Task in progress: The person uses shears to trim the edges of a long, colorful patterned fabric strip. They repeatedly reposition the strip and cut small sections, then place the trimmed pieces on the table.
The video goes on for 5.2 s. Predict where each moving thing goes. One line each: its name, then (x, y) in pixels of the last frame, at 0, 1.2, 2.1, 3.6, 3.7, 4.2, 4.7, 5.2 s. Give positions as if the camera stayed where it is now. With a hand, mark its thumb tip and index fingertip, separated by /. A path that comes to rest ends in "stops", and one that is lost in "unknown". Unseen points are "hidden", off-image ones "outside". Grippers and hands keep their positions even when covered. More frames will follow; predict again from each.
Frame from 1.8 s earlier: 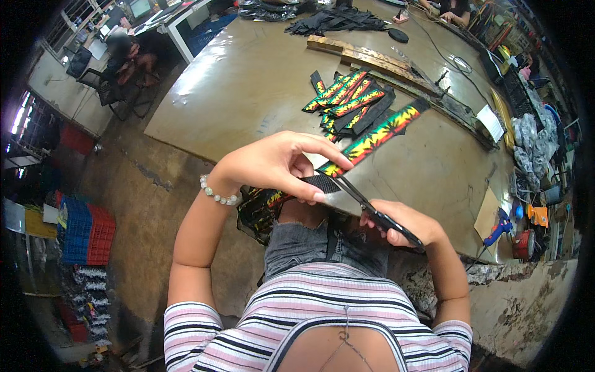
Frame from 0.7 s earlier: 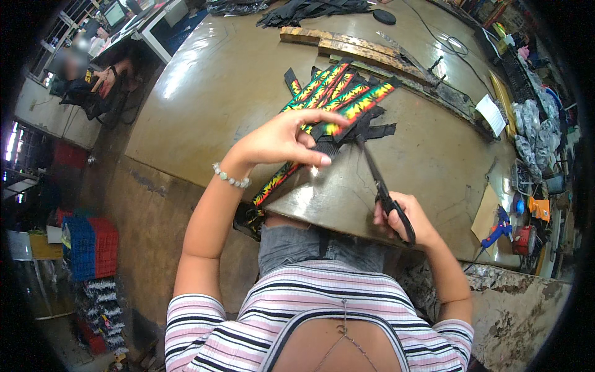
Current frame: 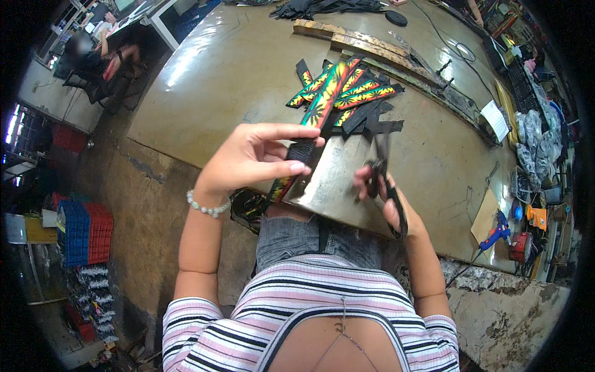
black-handled shears: (382, 170) (389, 162) (380, 193) (379, 156) (421, 139) (373, 198) (361, 188) (334, 179)
long colorful patterned fabric strip: (303, 147) (302, 164) (324, 147) (339, 176) (381, 138) (313, 99) (107, 182) (134, 148)
left hand: (302, 169)/(317, 132) (344, 139)/(345, 84) (322, 167)/(344, 123) (366, 139)/(375, 91) (363, 157)/(370, 139) (291, 123)/(322, 105) (48, 174)/(35, 166) (104, 123)/(95, 92)
right hand: (378, 196)/(357, 167) (394, 195)/(376, 185) (405, 223)/(372, 207) (343, 182)/(356, 171) (370, 150)/(385, 150) (378, 231)/(364, 205) (373, 223)/(355, 200) (316, 200)/(342, 163)

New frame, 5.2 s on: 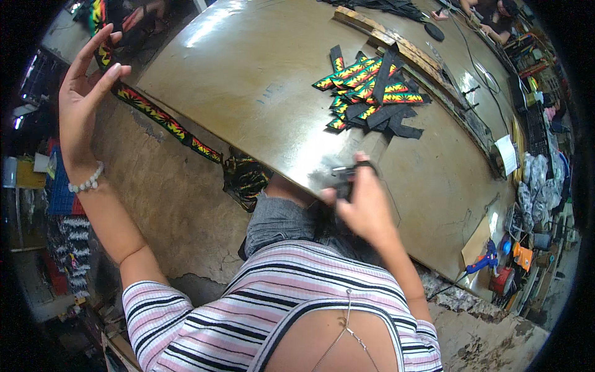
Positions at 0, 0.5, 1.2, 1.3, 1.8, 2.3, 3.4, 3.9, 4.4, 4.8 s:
black-handled shears: (344, 177) (341, 163) (386, 203) (387, 198) (393, 188) (374, 170) (379, 197) (381, 198) (406, 181) (402, 154)
long colorful patterned fabric strip: (139, 102) (145, 124) (346, 162) (351, 165) (349, 153) (312, 179) (336, 164) (339, 160) (313, 148) (373, 145)
left hand: (113, 70)/(110, 35) (137, 100)/(150, 40) (342, 192)/(395, 153) (346, 193)/(400, 156) (355, 173)/(399, 141) (353, 155)/(374, 103) (333, 187)/(362, 156) (347, 175)/(377, 147) (357, 130)/(375, 98) (377, 148)/(375, 113)
right hand: (323, 194)/(356, 163) (334, 167)/(309, 180) (383, 225)/(381, 218) (383, 221)/(383, 212) (384, 202)/(403, 213) (325, 192)/(338, 185) (374, 218)/(374, 206) (370, 209)/(386, 219) (412, 202)/(381, 195) (354, 161)/(365, 142)

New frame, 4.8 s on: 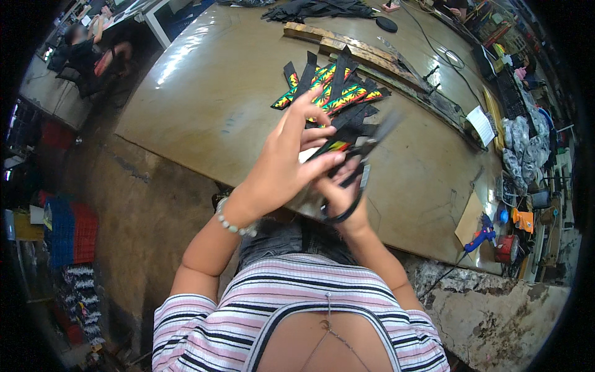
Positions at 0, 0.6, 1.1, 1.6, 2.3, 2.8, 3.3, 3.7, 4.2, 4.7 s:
black-handled shears: (363, 153) (365, 202) (364, 199) (370, 202) (418, 143) (362, 215) (361, 215) (362, 220) (393, 163) (357, 225)
long colorful patterned fabric strip: (330, 152) (309, 175) (312, 175) (281, 185) (342, 163) (321, 189) (319, 190) (288, 185) (348, 163) (324, 173)
left hand: (333, 154)/(323, 121) (302, 200)/(335, 155) (308, 196)/(342, 161) (307, 181)/(331, 151) (310, 192)/(320, 188) (318, 208)/(344, 186) (317, 209)/(342, 182) (316, 179)/(339, 148) (320, 191)/(333, 177) (316, 191)/(340, 154)
right hand: (316, 170)/(325, 150) (380, 231)/(349, 209) (377, 228)/(364, 215) (382, 219)/(377, 226) (387, 143)/(383, 140) (384, 243)/(357, 228) (375, 234)/(364, 240) (360, 238)/(362, 238) (342, 170)/(355, 164) (362, 262)/(351, 235)

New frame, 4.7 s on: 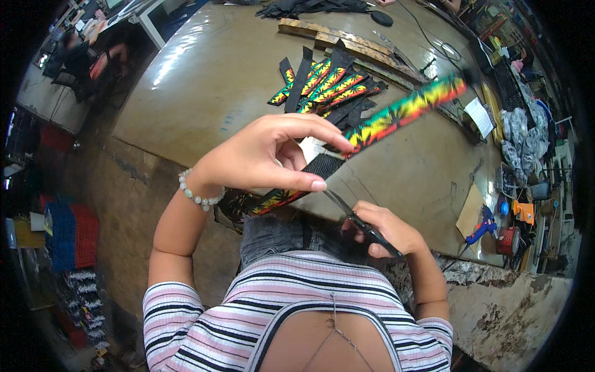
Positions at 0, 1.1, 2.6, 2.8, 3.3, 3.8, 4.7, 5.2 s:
black-handled shears: (357, 219) (373, 185) (355, 208) (357, 192) (414, 152) (347, 205) (341, 210) (344, 212)
long colorful patterned fabric strip: (323, 166) (281, 161) (273, 187) (268, 160) (343, 160) (293, 172) (293, 179) (272, 184)
short patterned fabric piece: hidden hidden (367, 131) (347, 69) (345, 77) stops
left hand: (315, 186)/(338, 147) (317, 126)/(319, 76) (296, 190)/(325, 157) (304, 130)/(316, 92) (312, 186)/(314, 186) (292, 191)/(317, 166) (290, 197)/(314, 174) (300, 182)/(321, 153)
right hand: (364, 256)/(352, 230) (351, 219)/(361, 205) (349, 230)/(364, 224) (348, 213)/(349, 211) (376, 152)/(376, 156) (351, 234)/(340, 215) (364, 242)/(343, 225) (348, 234)/(348, 235)

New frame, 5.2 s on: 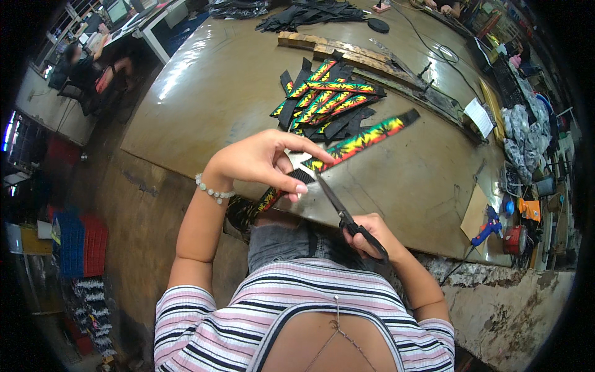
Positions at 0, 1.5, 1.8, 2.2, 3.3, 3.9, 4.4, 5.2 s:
black-handled shears: (346, 219) (329, 204) (325, 198) (332, 196) (378, 180) (360, 204) (367, 169) (371, 206)
long colorful patterned fabric strip: (275, 193) (264, 168) (276, 174) (258, 189) (291, 148) (310, 182) (289, 169) (309, 162)
left hand: (301, 190)/(322, 162) (268, 180)/(283, 146) (280, 190)/(296, 158) (282, 186)/(301, 156) (297, 158)/(317, 134) (308, 197)/(341, 165) (317, 126)/(317, 84) (317, 176)/(343, 147)
right hand: (350, 240)/(351, 241) (345, 242)/(323, 215) (340, 238)/(324, 209) (331, 211)/(345, 211) (381, 207)/(359, 185) (361, 236)/(368, 214) (337, 187)/(343, 185) (379, 228)/(360, 217)

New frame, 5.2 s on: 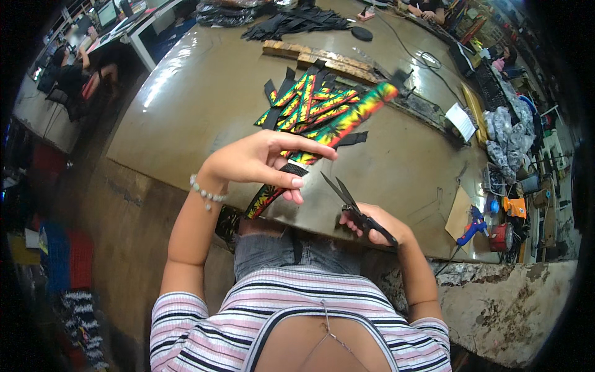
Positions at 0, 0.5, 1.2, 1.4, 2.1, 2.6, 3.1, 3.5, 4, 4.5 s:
black-handled shears: (355, 211) (353, 215) (345, 181) (406, 167) (337, 218) (345, 207) (383, 151) (336, 210) (330, 206) (328, 204)
long colorful patterned fabric strip: (293, 170) (310, 196) (334, 184) (340, 181) (297, 199) (275, 184) (335, 163) (290, 164) (273, 186) (269, 191)
left hand: (302, 184)/(326, 155) (314, 214)/(344, 189) (335, 182)/(339, 158) (312, 205)/(316, 200) (296, 215)/(320, 188) (305, 163)/(317, 135) (311, 186)/(313, 177) (292, 184)/(309, 144) (280, 205)/(310, 172) (272, 204)/(309, 171)
right hand: (363, 232)/(344, 223) (356, 245)/(358, 226) (296, 209)/(311, 181) (364, 170)/(376, 170) (345, 244)/(333, 229) (338, 229)/(341, 226) (339, 158)/(350, 152) (353, 243)/(323, 219) (339, 249)/(331, 206) (334, 249)/(347, 203)

